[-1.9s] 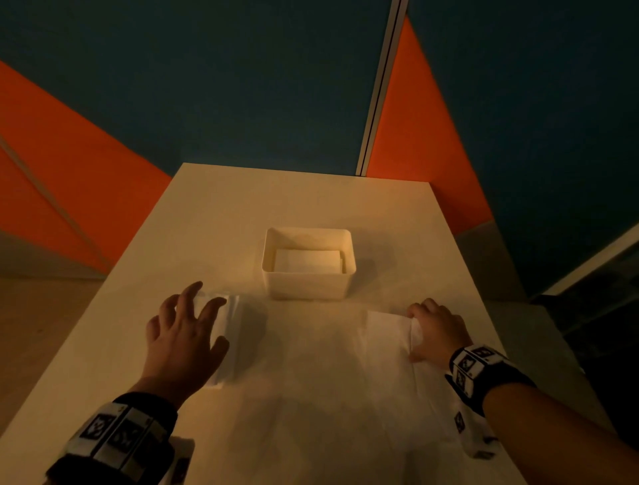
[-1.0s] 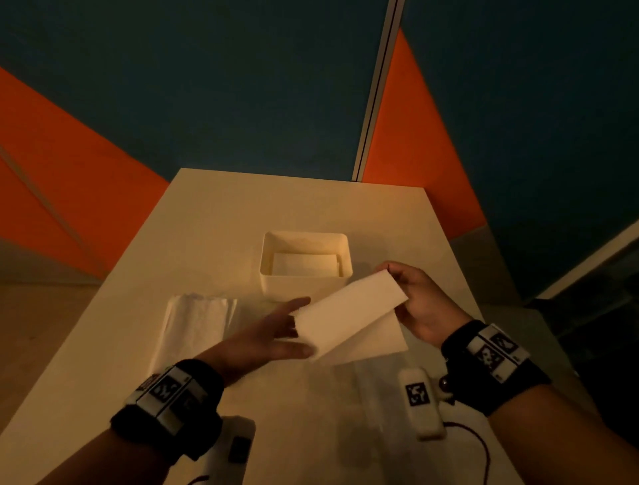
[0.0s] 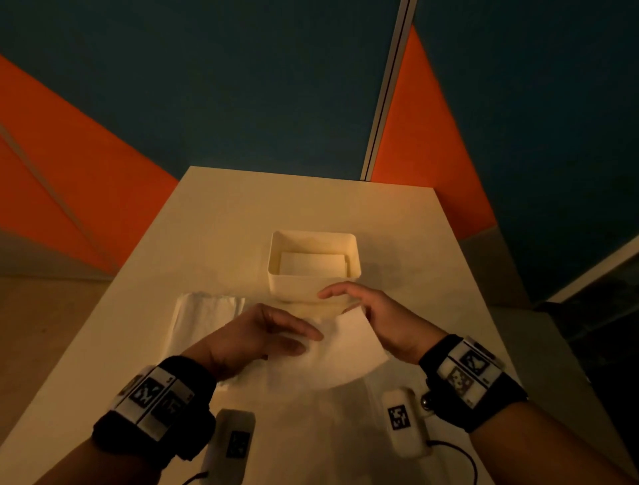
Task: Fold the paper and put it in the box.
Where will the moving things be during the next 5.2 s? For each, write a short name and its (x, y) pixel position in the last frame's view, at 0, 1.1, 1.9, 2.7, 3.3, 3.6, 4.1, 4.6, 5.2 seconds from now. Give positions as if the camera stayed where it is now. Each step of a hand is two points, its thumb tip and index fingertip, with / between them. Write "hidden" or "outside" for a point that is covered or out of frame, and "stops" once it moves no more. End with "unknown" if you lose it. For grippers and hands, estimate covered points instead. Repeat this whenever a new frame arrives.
white paper sheet: (327, 355) (206, 342) (218, 337) (218, 337) (218, 337) (218, 337) (218, 337) (218, 337) hidden
white paper sheet: hidden (396, 376) (400, 376) (407, 373) (363, 318) (342, 320) (343, 327) (275, 329) (208, 338)
left hand: (312, 349)/(320, 332) (198, 354)/(190, 346) (264, 356)/(237, 298) (255, 320)/(221, 276) (328, 360)/(333, 301) (304, 309)/(314, 278) (298, 298)/(318, 294) (271, 337)/(274, 309) (188, 346)/(196, 322)
right hand: (334, 325)/(316, 297) (404, 330)/(400, 326) (413, 387)/(402, 352) (409, 348)/(404, 344) (382, 279)/(378, 280) (376, 298)/(369, 292) (358, 324)/(358, 276) (351, 323)/(347, 300) (433, 340)/(426, 333)

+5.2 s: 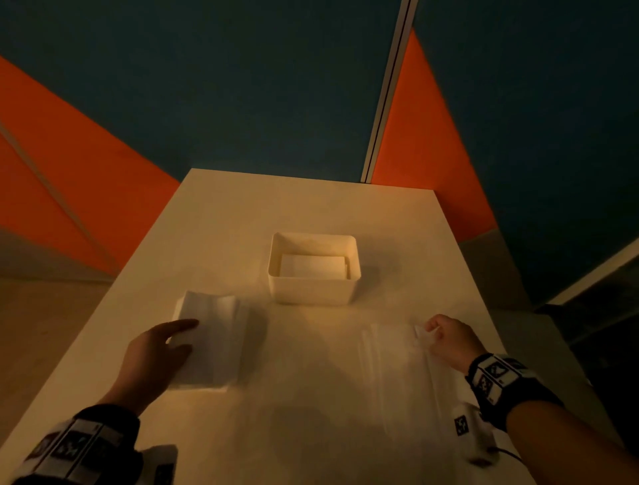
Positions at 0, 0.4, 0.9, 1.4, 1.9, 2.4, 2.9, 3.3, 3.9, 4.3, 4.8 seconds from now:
white paper sheet: (404, 378) (404, 378) (409, 383) (363, 309) (342, 330) (339, 337) (237, 323) (209, 340) (218, 332) stops
white paper sheet: hidden hidden hidden hidden hidden hidden hidden (398, 374) (398, 374) (398, 378) (382, 314)
left hand: (188, 348)/(196, 324) (199, 356)/(196, 333) (212, 340)/(194, 313) (326, 325)/(322, 326) (305, 309)/(319, 303) (324, 322)/(340, 315) (222, 320)/(228, 297) (189, 337)/(194, 314) (206, 348)/(199, 324) (217, 347)/(206, 317) (302, 336)/(304, 326)
right hand: (433, 342)/(426, 335) (420, 380)/(414, 344) (422, 359)/(424, 357) (377, 286)/(366, 276) (391, 287)/(366, 294) (356, 319)/(358, 303) (385, 327)/(384, 326) (420, 342)/(416, 336) (415, 371)/(412, 338) (417, 369)/(409, 336) (390, 289)/(385, 294)

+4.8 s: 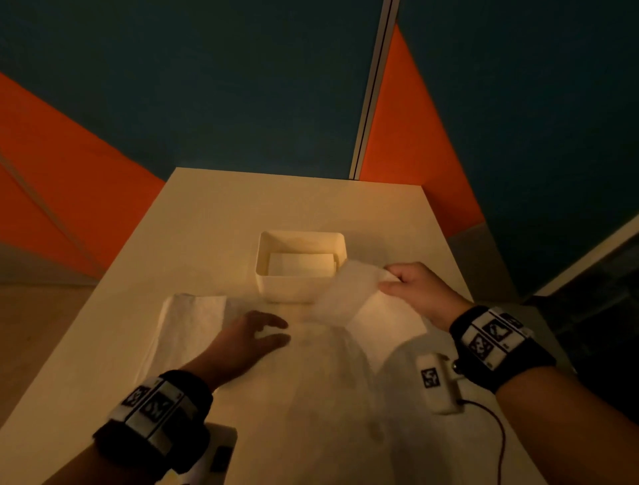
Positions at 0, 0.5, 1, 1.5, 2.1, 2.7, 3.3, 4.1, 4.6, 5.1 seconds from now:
white paper sheet: (369, 310) (323, 304) (326, 349) (218, 333) (195, 336) (188, 332) stops
white paper sheet: hidden hidden hidden hidden (387, 364) (387, 364) (393, 360) (353, 316) (323, 326) (296, 375)
left hand: (290, 334)/(292, 325) (292, 297)/(303, 285) (291, 302)/(311, 313) (210, 324)/(219, 299) (173, 338)/(180, 311) (177, 349)/(175, 321) (179, 347)/(179, 316) (313, 366)/(318, 314) (277, 309)/(299, 306) (296, 357)/(315, 334)
right hand: (377, 285)/(373, 290) (358, 297)/(347, 278) (346, 335)/(338, 288) (364, 322)/(359, 311) (412, 348)/(408, 329) (405, 361)/(392, 308) (404, 358)/(395, 311) (367, 283)/(361, 284) (374, 292)/(360, 301) (323, 353)/(301, 303)

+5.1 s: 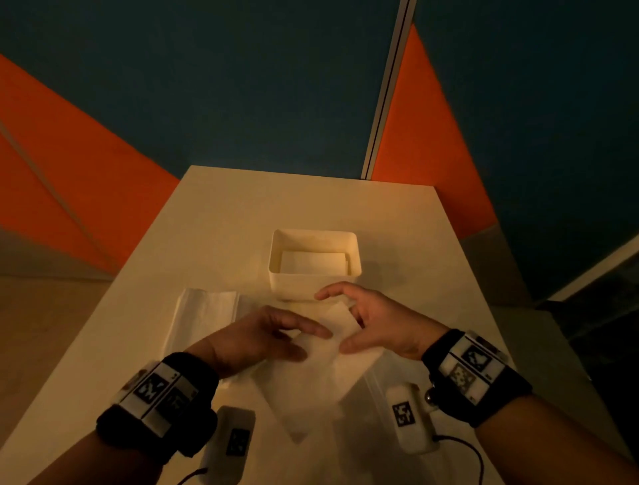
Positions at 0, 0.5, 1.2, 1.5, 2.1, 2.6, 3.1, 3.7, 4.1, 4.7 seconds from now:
white paper sheet: (315, 370) (208, 333) (215, 329) (215, 329) (215, 329) (215, 329) (215, 329) hidden hidden hidden
white paper sheet: hidden (391, 368) (391, 368) (390, 357) (395, 329) (343, 296) (339, 332) (229, 321) (203, 335) (223, 339)
left hand: (309, 354)/(328, 332) (194, 330)/(202, 305) (209, 345)/(198, 320) (223, 348)/(214, 316) (280, 330)/(278, 310) (312, 293)/(320, 279) (295, 295)/(315, 307) (209, 320)/(219, 299) (183, 335)/(193, 319) (189, 351)/(194, 325)
right hand: (336, 351)/(315, 301) (394, 341)/(392, 317) (410, 364)/(386, 317) (405, 364)/(392, 316) (404, 313)/(404, 313) (367, 290)/(357, 276) (357, 312)/(352, 286) (382, 328)/(381, 312) (417, 343)/(410, 325) (404, 364)/(385, 317)

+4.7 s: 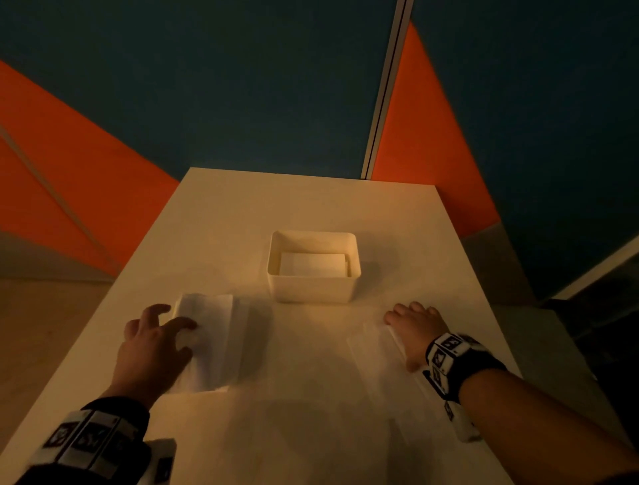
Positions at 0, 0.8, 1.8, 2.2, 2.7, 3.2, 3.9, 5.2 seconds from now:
white paper sheet: (387, 365) (396, 352) (332, 334) (326, 352) (245, 326) (203, 339) (200, 330) (200, 330)
white paper sheet: hidden hidden hidden hidden hidden (393, 360) (396, 350) (385, 371)
left hand: (188, 354)/(193, 328) (248, 332)/(245, 298) (286, 304)/(305, 305) (298, 308)/(320, 302) (230, 315)/(246, 296) (183, 336)/(193, 319) (198, 344)/(189, 324) (283, 336)/(286, 315)
right hand: (405, 366)/(385, 318) (409, 321)/(418, 317) (389, 293)/(375, 300) (346, 346)/(339, 280) (365, 327)/(371, 304) (414, 350)/(401, 310) (407, 342)/(404, 316) (399, 347)/(406, 341)

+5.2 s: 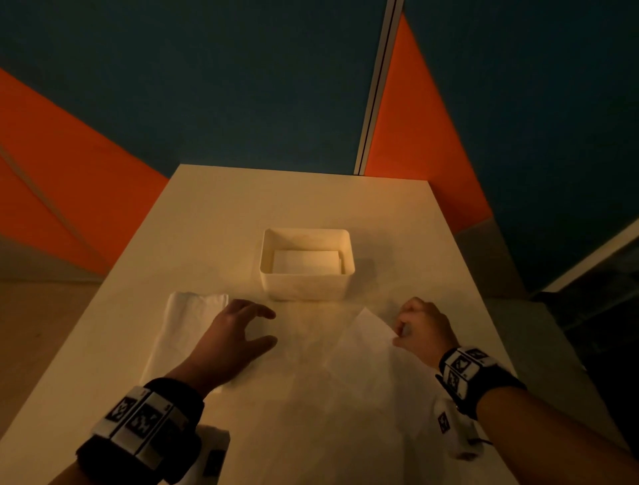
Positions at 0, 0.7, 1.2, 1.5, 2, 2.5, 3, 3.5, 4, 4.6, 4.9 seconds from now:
white paper sheet: (379, 368) (321, 304) (321, 324) (303, 388) (186, 349) (185, 342) (192, 341) (192, 341) (192, 341) hidden hidden
white paper sheet: hidden hidden hidden hidden (366, 360) (356, 353) (387, 350) (332, 307) (330, 331) (225, 332) (194, 338)
left hand: (277, 336)/(279, 314) (297, 299)/(304, 286) (271, 304)/(297, 300) (303, 359)/(323, 344) (174, 340)/(186, 322) (172, 334)/(183, 315) (203, 334)/(199, 311) (305, 304)/(310, 297) (280, 313)/(304, 305) (213, 323)/(225, 303) (177, 331)/(188, 312)
right hand: (393, 344)/(400, 338) (351, 294)/(341, 270) (349, 294)/(341, 277) (315, 346)/(299, 312) (400, 352)/(400, 325) (382, 360)/(393, 330) (391, 322)/(390, 324) (357, 297)/(345, 277) (353, 309)/(349, 288) (377, 325)/(373, 310) (424, 342)/(417, 318)

